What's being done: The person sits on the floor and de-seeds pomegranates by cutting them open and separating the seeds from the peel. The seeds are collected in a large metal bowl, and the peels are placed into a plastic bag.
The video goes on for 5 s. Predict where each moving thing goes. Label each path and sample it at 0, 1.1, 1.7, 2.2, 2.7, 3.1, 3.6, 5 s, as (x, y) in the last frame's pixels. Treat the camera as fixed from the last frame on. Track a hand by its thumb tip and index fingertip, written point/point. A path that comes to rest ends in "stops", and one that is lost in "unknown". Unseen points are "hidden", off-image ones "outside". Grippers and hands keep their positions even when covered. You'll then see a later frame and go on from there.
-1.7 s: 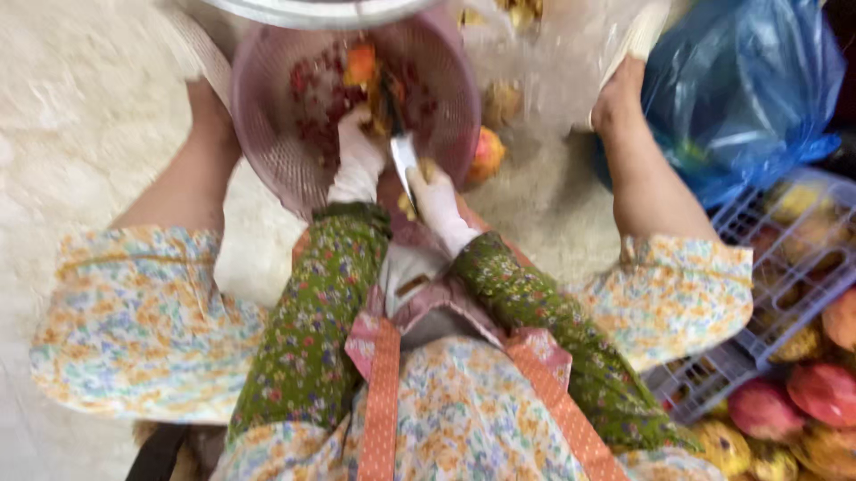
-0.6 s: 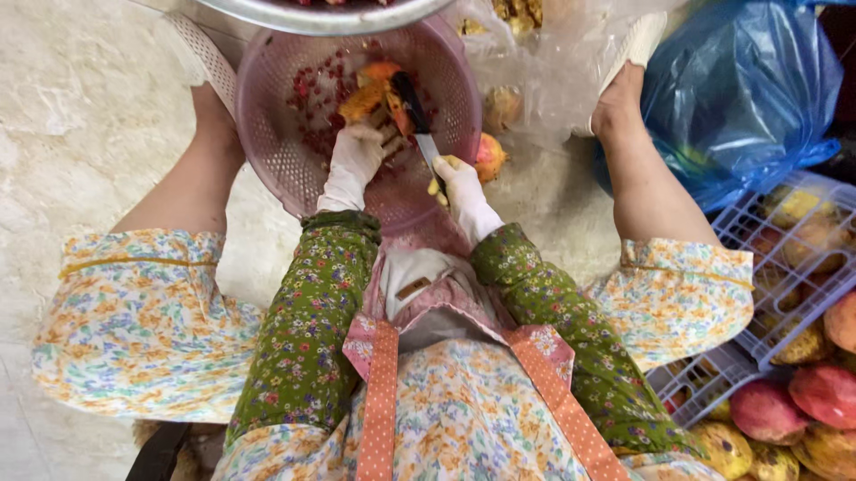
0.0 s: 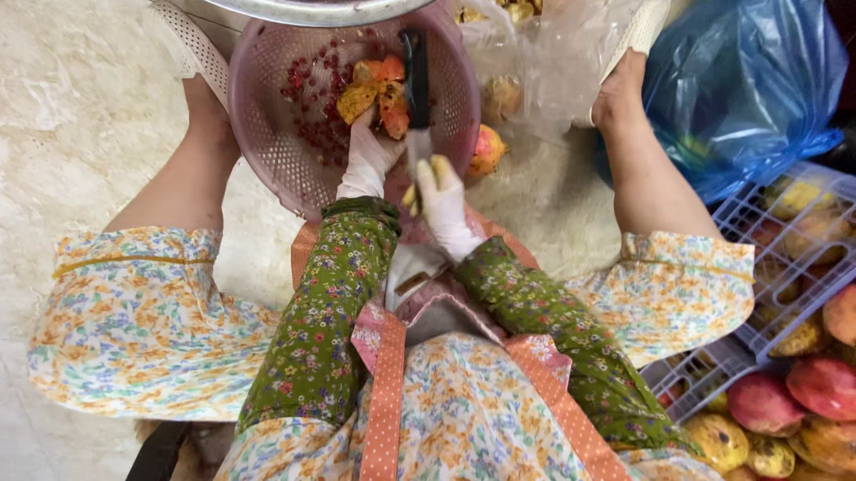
black-handled knife: (419, 120) (425, 134) (424, 129) (403, 155) (439, 115) (411, 128) (410, 113) (422, 139)
split-open pomegranate: (377, 94) (385, 92) (382, 92) (389, 92) (392, 92) (384, 87) (387, 89) (397, 94)
left hand: (370, 111)/(386, 110) (379, 107)/(394, 106) (386, 114)/(394, 106) (386, 93)/(397, 95) (381, 100)/(388, 94) (376, 118)/(378, 107) (380, 115)/(396, 109) (392, 121)/(401, 116)
right hand: (418, 174)/(411, 176) (442, 163)/(434, 171) (429, 169)/(421, 174) (423, 170)/(418, 173) (455, 157)/(445, 162) (431, 162)/(423, 169) (424, 161)/(417, 166) (435, 178)/(428, 184)

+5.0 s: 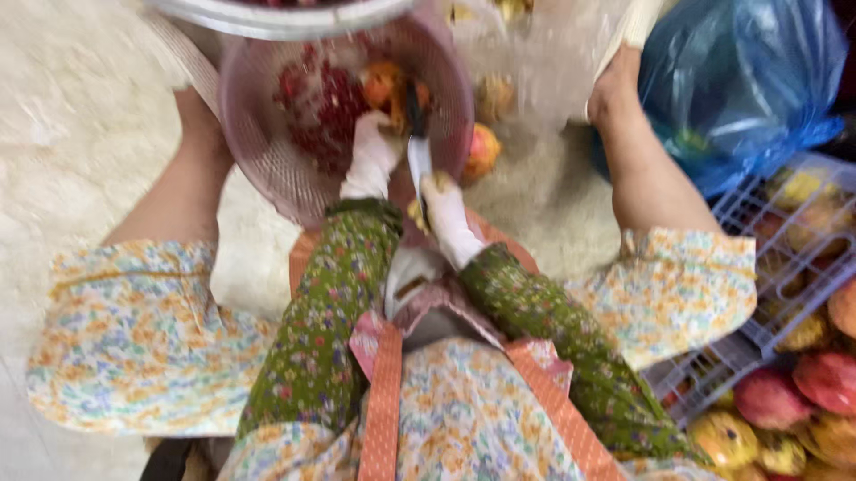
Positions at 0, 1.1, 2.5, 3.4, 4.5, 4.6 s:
black-handled knife: (416, 136) (426, 123) (439, 100) (433, 129) (519, 125) (509, 121)
split-open pomegranate: (391, 91) (392, 91) (374, 81) (383, 97) (400, 130) (409, 128)
left hand: (386, 119)/(395, 113) (375, 110)/(388, 87) (377, 100)/(384, 99) (385, 110)/(348, 72) (388, 109)/(409, 125) (394, 114)/(409, 116)
right hand: (431, 175)/(424, 181) (442, 156)/(431, 162) (448, 158)/(438, 156) (449, 159)/(438, 164) (442, 127)/(444, 97) (436, 124)/(438, 93)

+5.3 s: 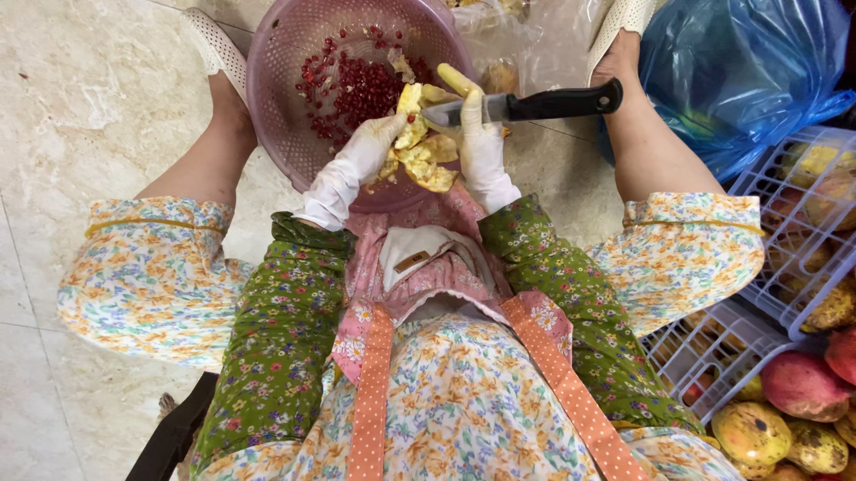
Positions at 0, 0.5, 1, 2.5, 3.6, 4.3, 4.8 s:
black-handled knife: (522, 107) (495, 120) (505, 102) (479, 132) (510, 162) (533, 146) (544, 143)
split-open pomegranate: (420, 136) (414, 151) (390, 133) (380, 82) (463, 45) hidden hidden
left hand: (402, 116)/(418, 127) (405, 121)/(418, 137) (369, 99)/(401, 114) (380, 96)/(374, 76) (439, 46)/(455, 33) (397, 94)/(390, 61) (357, 111)/(357, 94)
right hand: (464, 95)/(440, 76) (440, 116)/(421, 94) (466, 91)/(452, 75) (414, 122)/(411, 114) (484, 132)/(478, 124) outside outside

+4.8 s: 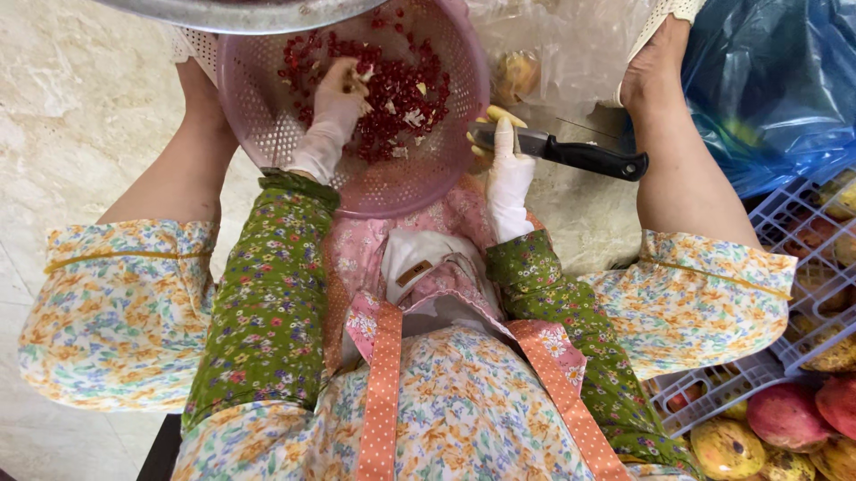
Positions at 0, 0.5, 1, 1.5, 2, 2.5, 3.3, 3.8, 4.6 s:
black-handled knife: (555, 150) (555, 153) (555, 164) (545, 164) (550, 159) (555, 153) (558, 147) stops
left hand: (364, 93)/(365, 74) (397, 117)/(388, 106) (390, 66)/(398, 57) (416, 115)/(414, 96) (423, 110)/(422, 102) (410, 113)/(417, 111) (407, 129)/(407, 122) (399, 124)/(398, 117) (402, 138)/(403, 133)
right hand: outside outside (656, 4)/(635, 1) outside (658, 0)/(641, 0) (551, 88)/(545, 83) (509, 123)/(500, 114) (507, 123)/(496, 115) (503, 125)/(493, 117)

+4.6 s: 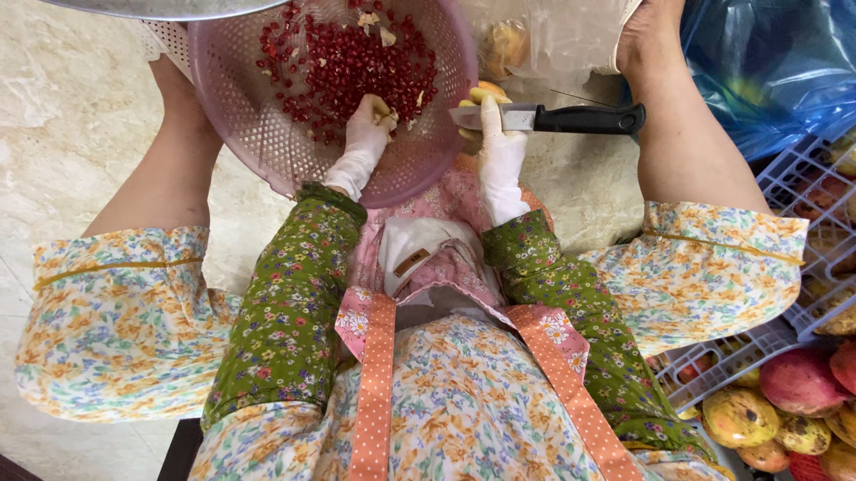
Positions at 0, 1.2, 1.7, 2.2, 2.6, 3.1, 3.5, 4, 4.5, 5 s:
black-handled knife: (544, 118) (508, 56) (554, 85) (482, 164) (472, 155) (473, 129) (473, 130) (472, 129) (487, 128) (485, 135)
left hand: (389, 121)/(389, 116) (438, 35)/(431, 46) outside (365, 24)/(360, 17) (406, 69)/(413, 68) (430, 97)/(433, 95) (422, 91)/(429, 90) (413, 84)/(421, 77) outside (404, 52)/(400, 48)
right hand: (488, 101)/(478, 93) (476, 99)/(473, 79) (527, 96)/(501, 73) (464, 113)/(452, 84) (457, 124)/(479, 56) (432, 108)/(444, 95) (442, 107)/(441, 91) (445, 107)/(446, 80) (465, 98)/(470, 77) (465, 101)/(462, 88)

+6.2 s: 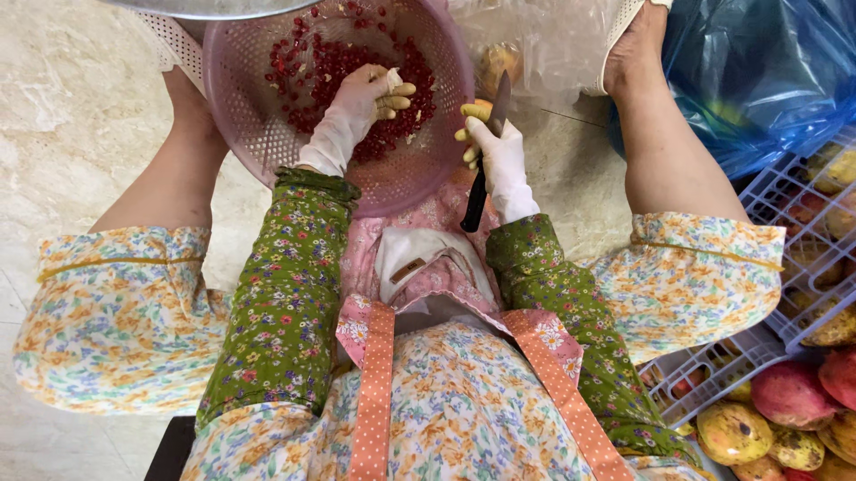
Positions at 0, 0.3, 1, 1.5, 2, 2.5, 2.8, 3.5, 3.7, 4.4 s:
black-handled knife: (487, 152) (489, 150) (484, 150) (488, 151) (488, 154) (520, 133) (492, 118) (500, 159) (499, 165) (533, 170)
whole yellow-red pomegranate: (480, 112) (480, 112) (480, 112) (480, 112) (480, 112) (488, 126) (489, 113) (493, 122) (496, 125) (527, 112)
left hand: (388, 73)/(397, 71) (393, 95)/(402, 85) (415, 121)/(414, 102) (395, 117)/(389, 113) (407, 136)/(400, 135) (395, 119)/(402, 115) (408, 90)/(415, 85) outside outside outside
right hand: (472, 119)/(470, 106) (474, 117)/(472, 104) (469, 121)/(464, 109) (473, 120)/(470, 104) (471, 125)/(466, 113) (496, 128)/(516, 104) (462, 143)/(516, 87) (475, 136)/(526, 97) (478, 126)/(524, 93) (529, 111)/(522, 80)

